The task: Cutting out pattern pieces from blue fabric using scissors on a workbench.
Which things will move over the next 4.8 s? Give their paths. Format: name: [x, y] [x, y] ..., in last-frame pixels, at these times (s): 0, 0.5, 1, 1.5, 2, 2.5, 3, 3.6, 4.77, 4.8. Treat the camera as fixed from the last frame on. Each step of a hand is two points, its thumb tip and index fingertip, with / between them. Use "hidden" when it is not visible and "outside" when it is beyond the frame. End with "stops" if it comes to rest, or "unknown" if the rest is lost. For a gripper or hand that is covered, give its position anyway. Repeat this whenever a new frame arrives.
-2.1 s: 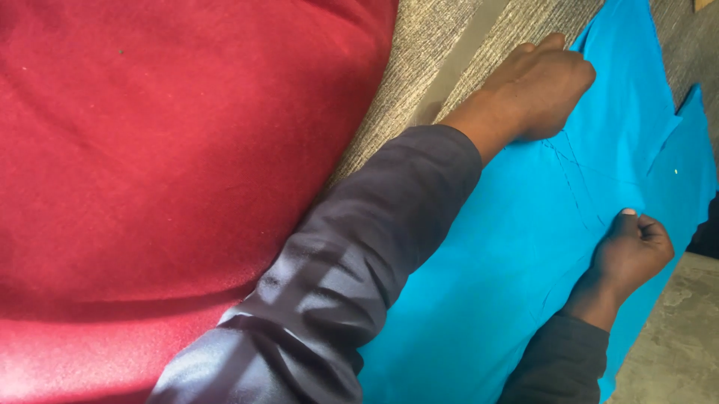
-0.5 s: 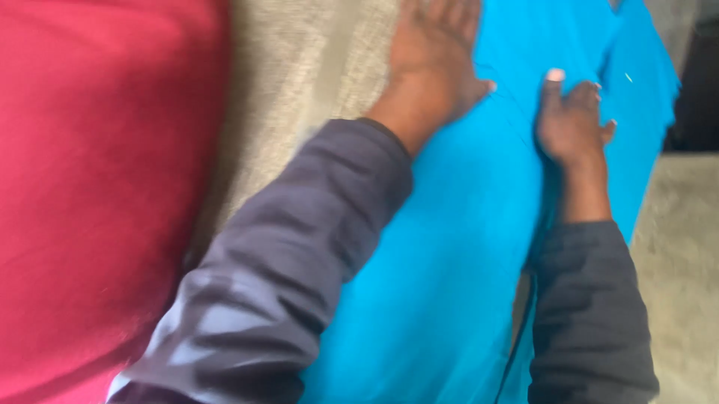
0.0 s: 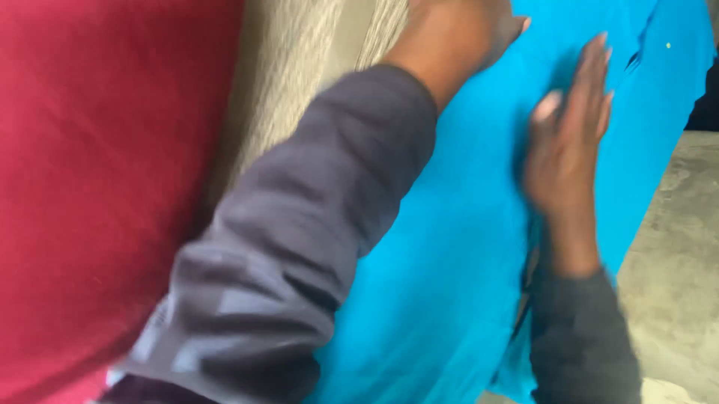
long blue fabric panel: [449, 258] [418, 273] stops
right hand: [550, 105]/[591, 56] outside/[459, 362] outside outside outside outside outside outside outside outside

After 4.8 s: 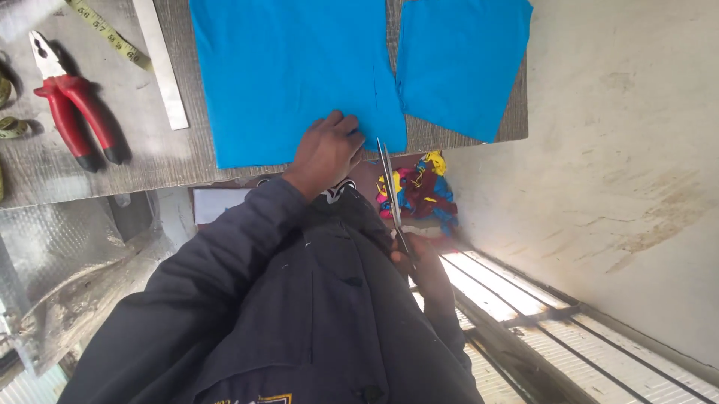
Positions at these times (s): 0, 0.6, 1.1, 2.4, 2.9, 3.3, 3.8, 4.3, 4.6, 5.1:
black-handled scissors: [395, 211] [392, 208] [395, 191] [396, 180] [389, 156] [390, 146] [389, 131] [386, 104] [380, 92] [382, 89]
long blue fabric panel: [298, 67] [297, 74] [299, 83] [303, 59] [300, 43] [301, 33] [305, 26] outside outside outside
left hand: [360, 148]/[357, 144] [360, 136]/[359, 135] [344, 154]/[349, 147] [338, 161]/[345, 146] [340, 163]/[345, 149] [337, 163]/[341, 150] [332, 170]/[340, 157] [330, 164]/[338, 159] [347, 143]/[354, 148] [342, 33]/[346, 33]
right hand: [387, 248]/[391, 243] [382, 239]/[375, 244] [375, 211]/[377, 223] [380, 203]/[376, 212] [359, 173]/[365, 186] [360, 160]/[365, 179] [351, 143]/[364, 159] [367, 116]/[368, 136] [371, 103]/[377, 124] [370, 77]/[376, 104]

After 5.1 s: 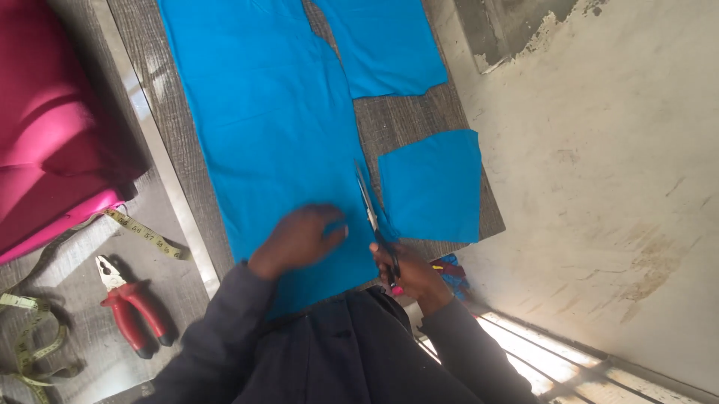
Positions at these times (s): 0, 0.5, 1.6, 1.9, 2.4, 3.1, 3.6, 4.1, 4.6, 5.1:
black-handled scissors: [375, 227] [358, 198] [335, 152] [330, 140] [319, 119] [313, 95] [313, 93] [302, 70] [309, 68] [334, 130]
long blue fabric panel: [275, 135] [275, 135] [280, 118] [277, 109] [271, 103] [258, 90] [257, 92] [251, 85] [248, 84] [290, 169]
left hand: [343, 227]/[343, 218] [290, 122]/[293, 129] [285, 124]/[289, 134] [283, 123]/[289, 132] [281, 124]/[288, 133] [279, 119]/[286, 128] [277, 119]/[285, 129] [274, 117]/[283, 126] [277, 118]/[285, 128] [282, 122]/[287, 134]
right hand: [368, 245]/[376, 258] [357, 213]/[362, 226] [333, 169]/[340, 185] [324, 165]/[338, 178] [316, 139]/[324, 158] [307, 113]/[318, 133] [307, 112]/[321, 126] [296, 88]/[310, 105] [302, 87]/[316, 103] [335, 149]/[339, 168]

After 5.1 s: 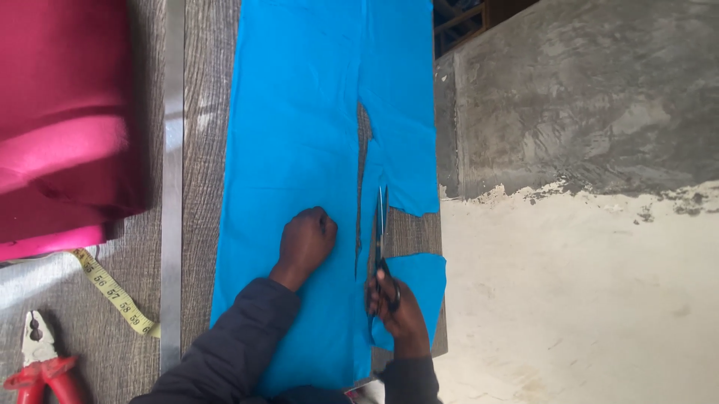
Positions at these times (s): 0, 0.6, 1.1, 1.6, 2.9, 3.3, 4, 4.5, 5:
black-handled scissors: [380, 249] [447, 316] [454, 324] [448, 323] [495, 251] [493, 282] [447, 313] [426, 321] [416, 320]
long blue fabric panel: [290, 168] [290, 168] [290, 168] [290, 168] [290, 168] [290, 168] [290, 168] [264, 212] [256, 243]
small blue fabric sleeve piece: [418, 290] [418, 290] [418, 290] [418, 290] [430, 318] [427, 306] [426, 280] stops
narrow blue fabric strip: [366, 258] [398, 290] [419, 363] hidden outside stops
left hand: [328, 219]/[324, 229] [375, 294]/[377, 272] [379, 394]/[374, 384] outside [470, 305]/[450, 301] [468, 293]/[445, 290] outside outside outside
right hand: [378, 269]/[369, 283] [440, 335]/[430, 342] [453, 340]/[446, 349] [447, 341]/[441, 347] [497, 268]/[494, 273] [498, 296]/[494, 300] [447, 331]/[444, 338] [427, 338]/[427, 345] [418, 336]/[420, 341]

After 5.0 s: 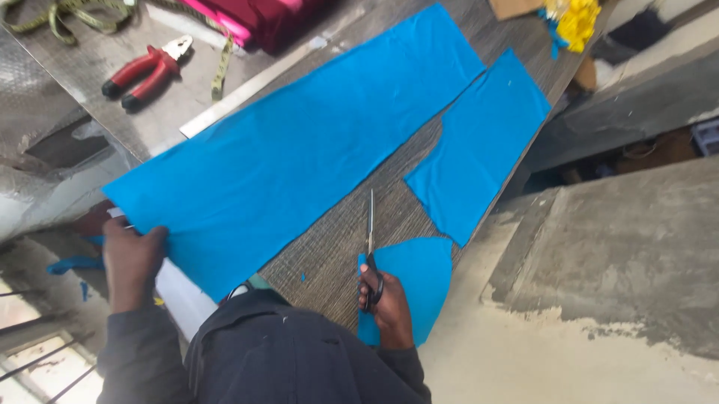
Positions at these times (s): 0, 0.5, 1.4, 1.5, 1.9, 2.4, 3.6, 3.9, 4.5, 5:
black-handled scissors: [371, 251] [350, 249] [343, 222] [342, 221] [341, 220] [339, 230] [343, 258] [346, 249] [345, 250] [341, 223]
long blue fabric panel: [303, 146] [281, 168] [297, 146] [296, 147] [305, 143] [313, 141] [317, 199] [323, 191] [314, 194] [323, 168]
left hand: [158, 229]/[132, 224] [91, 281]/[57, 277] [312, 192]/[294, 167] [311, 193]/[294, 169] [312, 191]/[293, 166] [315, 198]/[297, 172] [305, 184]/[287, 151] [304, 205]/[279, 170] [297, 218]/[276, 180] [273, 190]/[259, 180]
right hand: [362, 268]/[360, 282] [349, 274]/[343, 285] [337, 243]/[333, 256] [335, 242]/[332, 256] [332, 242]/[331, 253] [325, 256]/[324, 262] [328, 282]/[321, 286] [329, 266]/[326, 279] [327, 268]/[325, 281] [320, 236]/[314, 250]

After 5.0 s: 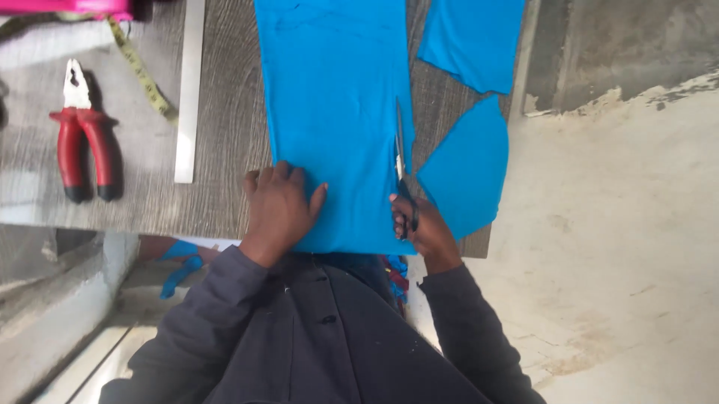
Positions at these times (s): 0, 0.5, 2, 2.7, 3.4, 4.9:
black-handled scissors: [401, 171] [401, 165] [392, 132] [385, 107] [385, 96] [415, 117]
long blue fabric panel: [337, 112] [336, 72] [332, 73] [326, 44] [326, 45] [360, 113]
left hand: [327, 189]/[301, 182] [350, 119]/[336, 109] [350, 57]/[345, 64] [346, 55]/[342, 64] [347, 55]/[342, 66] [395, 197]/[362, 171]
right hand: [391, 198]/[392, 210] [392, 196]/[396, 204] [377, 161]/[385, 173] [373, 131]/[372, 148] [376, 117]/[374, 136] [408, 148]/[408, 158]

